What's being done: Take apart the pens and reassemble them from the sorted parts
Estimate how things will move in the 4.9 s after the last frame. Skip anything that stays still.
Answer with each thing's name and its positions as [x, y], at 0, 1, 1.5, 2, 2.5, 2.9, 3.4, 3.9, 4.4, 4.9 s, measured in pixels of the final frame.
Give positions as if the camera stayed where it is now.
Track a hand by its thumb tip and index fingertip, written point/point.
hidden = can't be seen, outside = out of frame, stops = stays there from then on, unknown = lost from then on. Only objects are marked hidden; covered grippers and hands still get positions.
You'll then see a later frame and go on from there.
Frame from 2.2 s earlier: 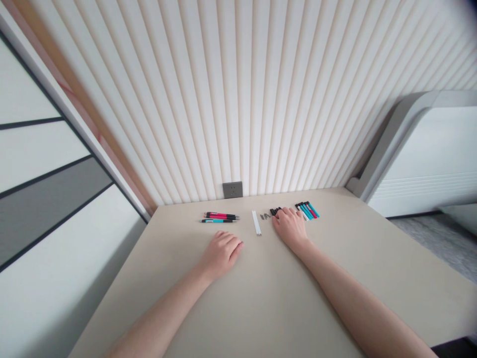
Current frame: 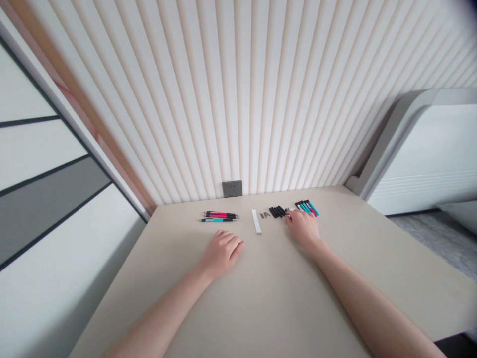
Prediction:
right hand: [288, 216]/[288, 221] [287, 215]/[285, 216] [288, 216]/[285, 213] [287, 215]/[284, 215] [288, 215]/[284, 214] [278, 218]/[274, 216] [272, 219]/[271, 223] [271, 220]/[268, 220] stops

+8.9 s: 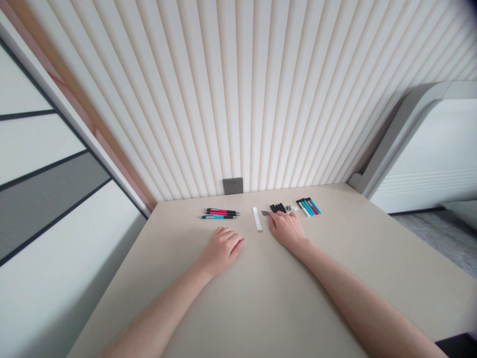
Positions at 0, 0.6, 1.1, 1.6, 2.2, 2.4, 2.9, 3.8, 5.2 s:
blue pen barrel: [214, 217] [214, 217] [214, 217] [214, 217] [214, 217] [214, 217] [220, 218] [221, 222] [247, 239]
left hand: [243, 242]/[241, 247] [244, 243]/[241, 247] [244, 243]/[243, 244] [244, 243]/[239, 247] [245, 245]/[241, 250] [240, 238]/[242, 240] [219, 225]/[223, 215] [219, 226]/[221, 223] [241, 243]/[246, 238]
right hand: [271, 218]/[271, 221] [272, 219]/[273, 225] [271, 219]/[270, 220] [252, 243]/[246, 239] [252, 243]/[247, 243] [259, 234]/[253, 233] [295, 214]/[297, 220] [296, 217]/[292, 215] [255, 241]/[255, 245]

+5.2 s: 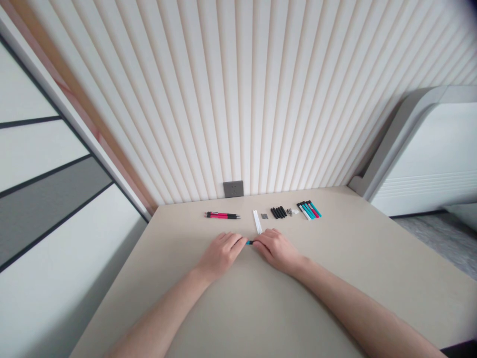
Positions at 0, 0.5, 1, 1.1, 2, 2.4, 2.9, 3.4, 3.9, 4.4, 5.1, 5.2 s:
blue pen barrel: [247, 243] [246, 245] [245, 244] [245, 242] [245, 243] [244, 244] [245, 243] [233, 239] [228, 235] [231, 239] [229, 237] [228, 235]
black pen grip with tip: hidden hidden hidden hidden hidden hidden hidden [264, 231] [261, 242] [260, 248] stops
small metal spring: hidden hidden hidden hidden hidden hidden hidden hidden hidden [259, 233] [267, 224] [271, 219]
left hand: [242, 247]/[247, 241] [242, 249]/[246, 242] [241, 247]/[245, 242] [241, 246]/[244, 242] [241, 247]/[244, 243] [241, 246]/[244, 242] [241, 246]/[244, 242] [229, 245]/[244, 235] [225, 241]/[237, 230] [229, 244]/[243, 234] [226, 243]/[240, 234] [226, 242]/[239, 233]
right hand: [255, 244]/[256, 249] [252, 246]/[256, 248] [257, 242]/[258, 243] [257, 243]/[255, 240] [257, 244]/[258, 245] [257, 244]/[257, 242] [256, 244]/[254, 242] [265, 234]/[263, 233] [260, 244]/[260, 244] [263, 234]/[259, 232] [272, 223]/[270, 226] [275, 220]/[272, 222]

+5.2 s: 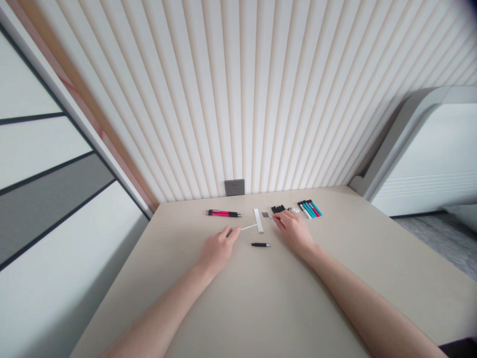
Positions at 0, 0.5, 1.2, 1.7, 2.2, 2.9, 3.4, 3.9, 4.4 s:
white ink refill: [249, 228] [250, 228] [250, 229] [249, 229] [250, 229] [250, 229] [251, 228] [273, 213] [268, 219]
right hand: [276, 219]/[273, 220] [274, 217]/[271, 217] [275, 219]/[271, 219] [277, 217]/[273, 215] [277, 218]/[273, 217] [275, 215]/[272, 214] [265, 225]/[265, 228] [282, 214]/[283, 219] [278, 223]/[281, 231]

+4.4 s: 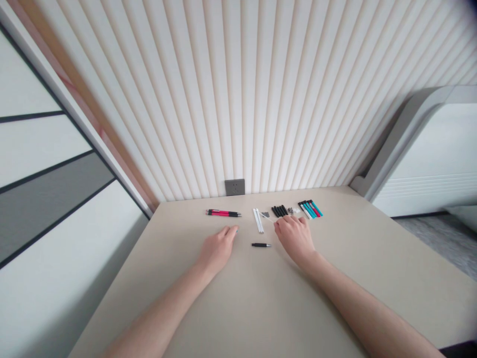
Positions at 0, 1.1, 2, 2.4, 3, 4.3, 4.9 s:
right hand: [279, 222]/[281, 231] [278, 224]/[280, 232] [269, 227]/[273, 235] [269, 228]/[268, 232] [271, 229]/[266, 231] [270, 234]/[253, 228] [270, 233]/[255, 226]

